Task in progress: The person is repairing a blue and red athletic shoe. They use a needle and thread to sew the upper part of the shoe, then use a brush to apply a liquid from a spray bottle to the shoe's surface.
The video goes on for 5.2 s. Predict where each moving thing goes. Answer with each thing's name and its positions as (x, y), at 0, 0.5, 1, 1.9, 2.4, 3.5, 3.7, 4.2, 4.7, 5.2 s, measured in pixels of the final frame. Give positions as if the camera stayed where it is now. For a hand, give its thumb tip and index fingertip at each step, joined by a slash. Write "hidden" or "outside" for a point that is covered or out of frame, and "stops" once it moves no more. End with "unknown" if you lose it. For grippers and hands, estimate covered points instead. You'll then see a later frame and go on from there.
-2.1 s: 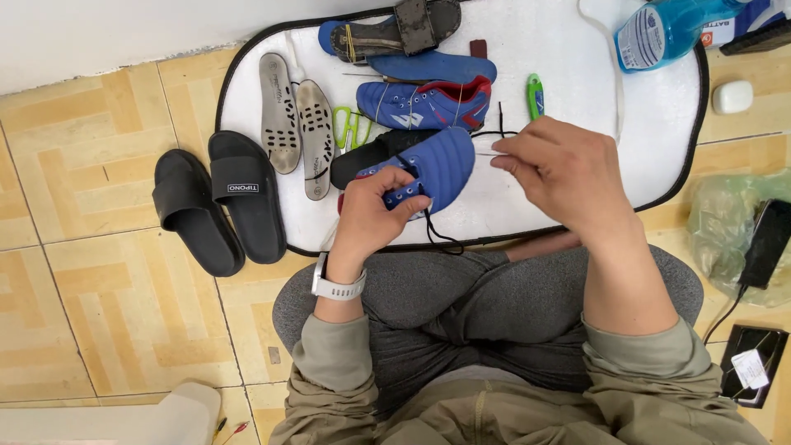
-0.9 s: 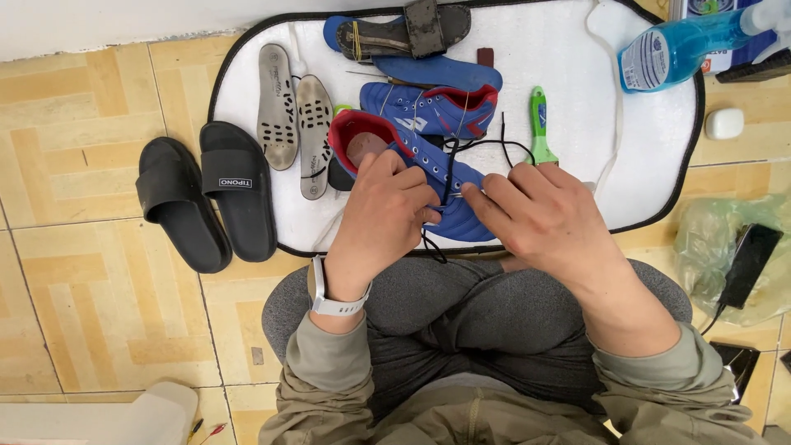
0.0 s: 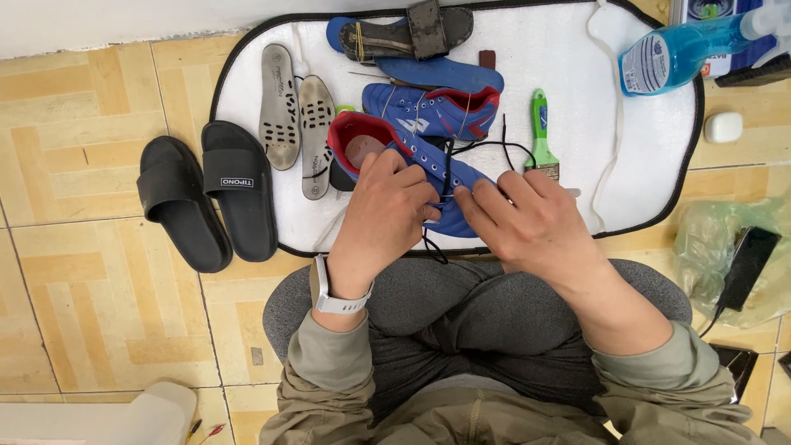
blue and red athletic shoe: (420, 171) (425, 179) (421, 176) (422, 175) (429, 181) (432, 180) (431, 182) (424, 182) (425, 180) (433, 182)
metal tweezers: (507, 194) (523, 180) (513, 188) (508, 192) (528, 171) (523, 174) (524, 168) (509, 187) (508, 182) (534, 151)
black shoelace: (447, 177) (464, 176) (452, 176) (454, 173) (452, 175) (464, 172) (462, 174) (442, 176) (451, 175) (449, 170)
left hand: (447, 204)/(436, 206) (464, 212)/(452, 208) (449, 210)/(440, 202) (452, 208)/(443, 202) (456, 208)/(447, 203) (463, 214)/(454, 211) (457, 209)/(448, 204) (447, 207)/(445, 197) (452, 204)/(446, 198) (453, 203)/(442, 198)
right hand: (470, 191)/(471, 198) (517, 171)/(495, 175) (500, 180)/(474, 184) (491, 197)/(468, 193) (525, 166)/(494, 163) (507, 169)/(485, 173) (514, 159)/(486, 166) (480, 177)/(474, 187) (487, 180)/(472, 185) (522, 151)/(515, 152)

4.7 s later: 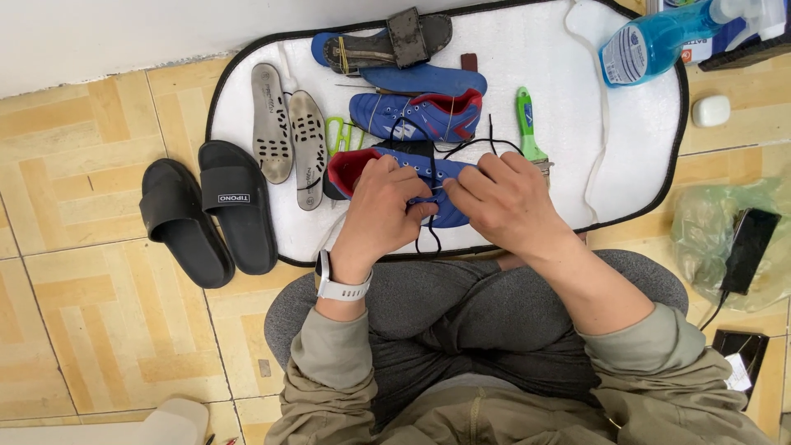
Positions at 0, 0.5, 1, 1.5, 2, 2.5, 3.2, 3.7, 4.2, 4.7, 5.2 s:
blue and red athletic shoe: (410, 183) (419, 185) (402, 164) (401, 156) (376, 163) (382, 155) stops
metal tweezers: (488, 179) (514, 148) (525, 159) (475, 172) (581, 107) (557, 138) (615, 123) (568, 130) (552, 133) (547, 137) (671, 140)
black shoelace: (434, 177) (433, 172) (402, 166) (386, 158) (359, 165) (357, 162) (355, 155) stops
left hand: (438, 204)/(432, 200) (439, 204)/(429, 200) (417, 177)/(405, 181) (410, 174)/(401, 175) (382, 181)/(375, 186) (373, 174)/(369, 181) (374, 168)/(369, 174) stops
right hand: (467, 179)/(454, 185) (502, 148)/(495, 150) (511, 150)/(509, 149) (470, 172)/(465, 164) (563, 100)/(570, 81) (552, 140)/(544, 136) (619, 134)/(609, 124) (572, 138)/(575, 114) (554, 144)/(571, 102) (552, 146)/(563, 104) (676, 134)/(676, 129)

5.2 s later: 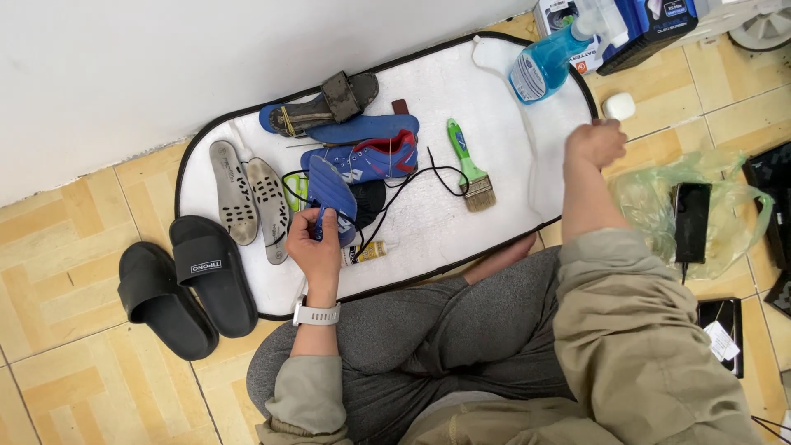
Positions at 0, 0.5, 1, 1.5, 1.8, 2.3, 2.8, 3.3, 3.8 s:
metal tweezers: (596, 136) hidden hidden hidden hidden hidden hidden (471, 204) (480, 209)
white mat with black trim: (389, 178) (385, 185) (377, 188) (379, 184) (378, 183) (378, 183) (378, 182) (390, 189) (390, 189)
right hand: (598, 130)/(597, 126) (525, 147)/(525, 150) (513, 174)/(518, 169) (510, 170)/(512, 173) (510, 170)/(510, 173) (509, 171)/(510, 173) (509, 170)/(508, 171) (481, 164)/(492, 144) (506, 163)/(484, 179)

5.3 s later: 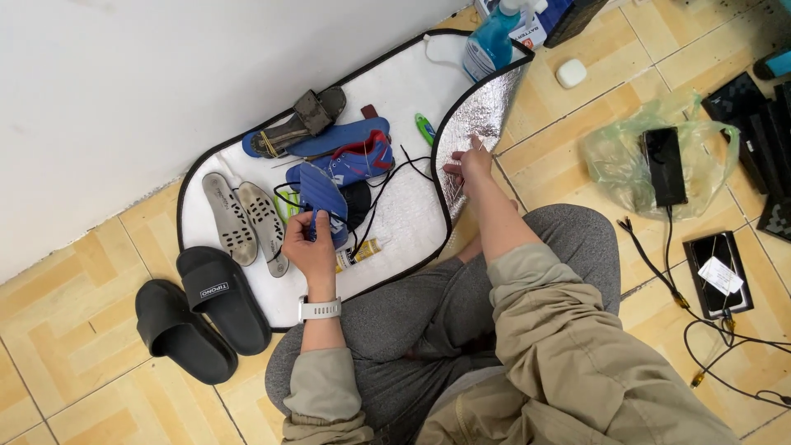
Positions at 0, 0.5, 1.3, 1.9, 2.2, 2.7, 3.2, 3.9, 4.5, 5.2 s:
blue and red athletic shoe: (321, 201) (336, 193) (332, 206) (329, 211) (326, 211) (328, 213) (334, 214) (335, 215) (343, 213) (328, 199)
metal tweezers: (462, 188) (443, 142) (395, 176) (384, 189) (388, 190) (393, 184) (387, 182) (389, 186) (389, 181) (394, 197)
black shoelace: (299, 205) (316, 196) (345, 188) (343, 194) (340, 197) (349, 192) (349, 196) (349, 196) (352, 195) (349, 187)
left hand: (318, 212)/(317, 218) (344, 207)/(338, 211) (360, 221)/(356, 221) (355, 223)/(351, 226) (351, 220)/(348, 222) (356, 219)/(351, 219) (359, 219)/(354, 219) (362, 221)/(357, 222) (363, 217)/(358, 222) (348, 216)/(359, 215)
right hand: (469, 157)/(478, 140) (413, 130)/(423, 126) (375, 187)/(367, 194) (362, 209)/(361, 212) (365, 207)/(357, 205) (385, 190)/(362, 194) (366, 191)/(360, 201) (366, 206)/(367, 210) (372, 184)/(374, 184) (372, 203)/(376, 201)

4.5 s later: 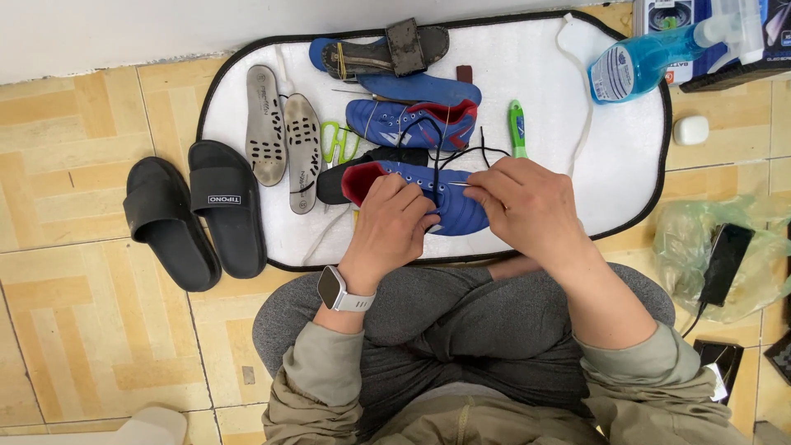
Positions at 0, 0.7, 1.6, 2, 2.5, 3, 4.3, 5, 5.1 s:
blue and red athletic shoe: (418, 195) (406, 171) (420, 191) (415, 186) (415, 185) (420, 189) (417, 170) (403, 174) (404, 174)
metal tweezers: (492, 187) (483, 203) (494, 195) (497, 202) (488, 202) (494, 191) (507, 173) (481, 197) (479, 200)
black shoelace: (436, 179) (436, 169) (449, 181) (443, 177) (439, 176) (445, 177) (403, 168) (425, 169) (425, 169)
left hand: (438, 209)/(430, 212) (422, 201)/(431, 203) (444, 209)/(439, 213) (443, 205)/(434, 207) (444, 204)/(438, 207) (449, 206)/(442, 210) (428, 190)/(410, 187) (434, 196)/(426, 203) (434, 197)/(426, 204)
right hand: (471, 181)/(472, 181) (454, 199)/(460, 198) (462, 188)/(468, 185) (467, 201)/(468, 195) (461, 193)/(466, 205) (459, 179)/(466, 188) (485, 168)/(485, 161) (452, 197)/(466, 199) (448, 198)/(464, 204)

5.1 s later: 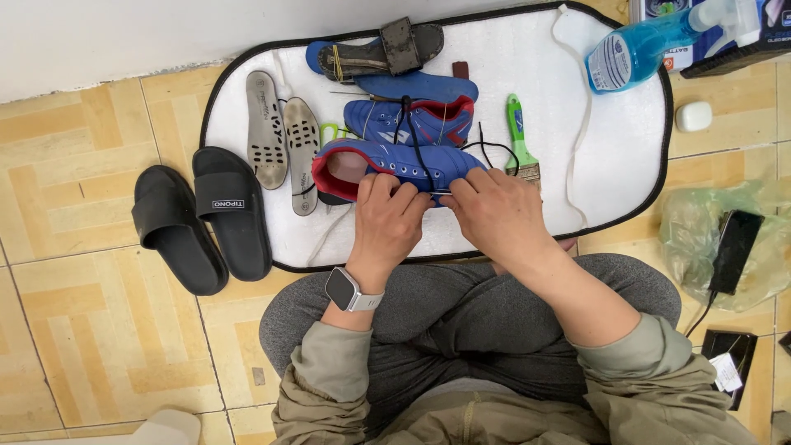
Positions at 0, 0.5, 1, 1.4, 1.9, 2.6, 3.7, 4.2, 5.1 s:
blue and red athletic shoe: (400, 172) (412, 180) (409, 180) (405, 177) (410, 178) (414, 183) (413, 179) (412, 181) (407, 176)
metal tweezers: (476, 194) (491, 178) (502, 168) (478, 193) (489, 183) (486, 184) (490, 182) (494, 162) (480, 193)
black shoelace: (421, 166) (446, 170) (435, 168) (434, 166) (442, 169) (435, 165) (449, 160) (443, 162) (438, 160)
left hand: (431, 193)/(424, 200) (447, 200)/(439, 206) (438, 196)/(429, 198) (434, 195)/(429, 198) (445, 198)/(438, 204) (440, 198)/(430, 196) (446, 199)/(441, 203) (436, 197)/(427, 195) (438, 195)/(432, 198)
right hand: (446, 194)/(461, 199) (459, 168)/(475, 176) (479, 167)/(492, 162) (448, 196)/(460, 195) (455, 172)/(470, 180) (462, 183)/(473, 177) (456, 168)/(473, 175) (477, 159)/(489, 159) (449, 186)/(463, 191)

